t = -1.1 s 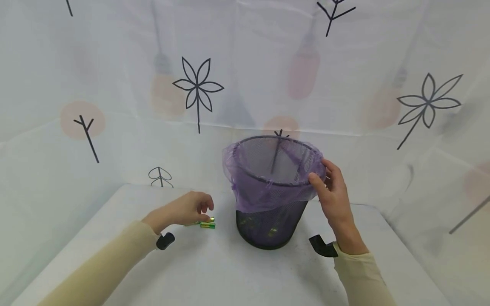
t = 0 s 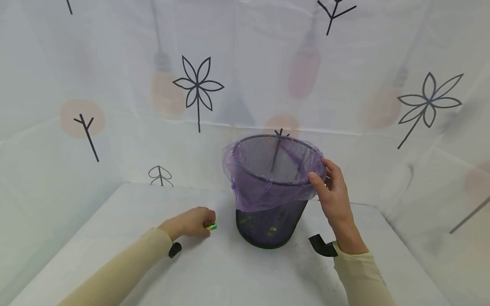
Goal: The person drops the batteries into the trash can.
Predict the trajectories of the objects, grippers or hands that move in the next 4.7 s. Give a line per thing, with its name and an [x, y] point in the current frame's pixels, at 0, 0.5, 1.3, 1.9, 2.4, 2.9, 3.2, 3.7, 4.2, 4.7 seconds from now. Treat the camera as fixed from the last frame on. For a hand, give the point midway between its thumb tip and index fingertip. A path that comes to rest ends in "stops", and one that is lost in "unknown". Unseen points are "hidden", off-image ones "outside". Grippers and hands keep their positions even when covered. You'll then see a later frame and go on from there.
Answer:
green and gold battery: [211, 227] [213, 229] [209, 229] [209, 183] [237, 153] [269, 157] [276, 160] [278, 165] hidden hidden
left hand: [218, 231] [220, 233] [216, 232] [215, 187] [242, 157] [274, 160] [282, 163] [285, 167] stops

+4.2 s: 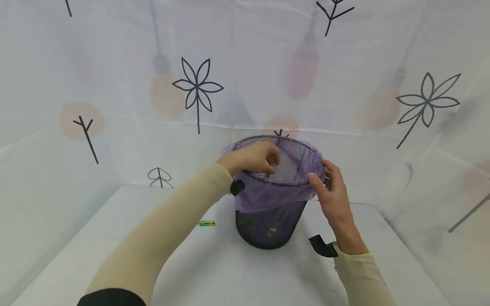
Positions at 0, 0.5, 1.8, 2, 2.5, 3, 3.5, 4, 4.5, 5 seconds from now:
green and gold battery: [192, 223] [192, 223] [192, 223] [192, 223] [192, 223] [192, 223] [195, 223] [195, 224] [195, 215] [199, 185]
left hand: [284, 169] [284, 168] [227, 178] [222, 191] [209, 214] [200, 222] [200, 226] [199, 228] [199, 219] [204, 190]

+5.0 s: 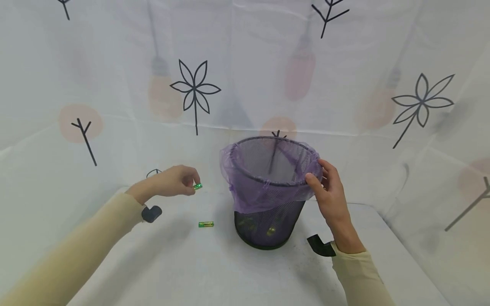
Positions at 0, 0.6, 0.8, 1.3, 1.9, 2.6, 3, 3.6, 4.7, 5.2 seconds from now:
green and gold battery: [197, 186] [238, 154] [251, 146] [279, 154] [278, 163] hidden hidden hidden hidden hidden
left hand: [203, 190] [242, 156] [255, 151] [284, 157] [285, 166] [284, 167] [284, 164] [256, 160] [220, 209] [218, 222]

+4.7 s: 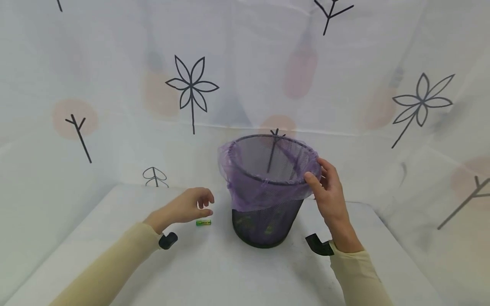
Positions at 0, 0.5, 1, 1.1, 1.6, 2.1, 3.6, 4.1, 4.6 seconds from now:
green and gold battery: [204, 223] [204, 223] [206, 226] [206, 225] [208, 227] [209, 229] [217, 209] [233, 169] [257, 161]
left hand: [219, 210] [217, 222] [214, 225] [214, 225] [214, 228] [215, 231] [222, 207] [239, 171] [261, 160]

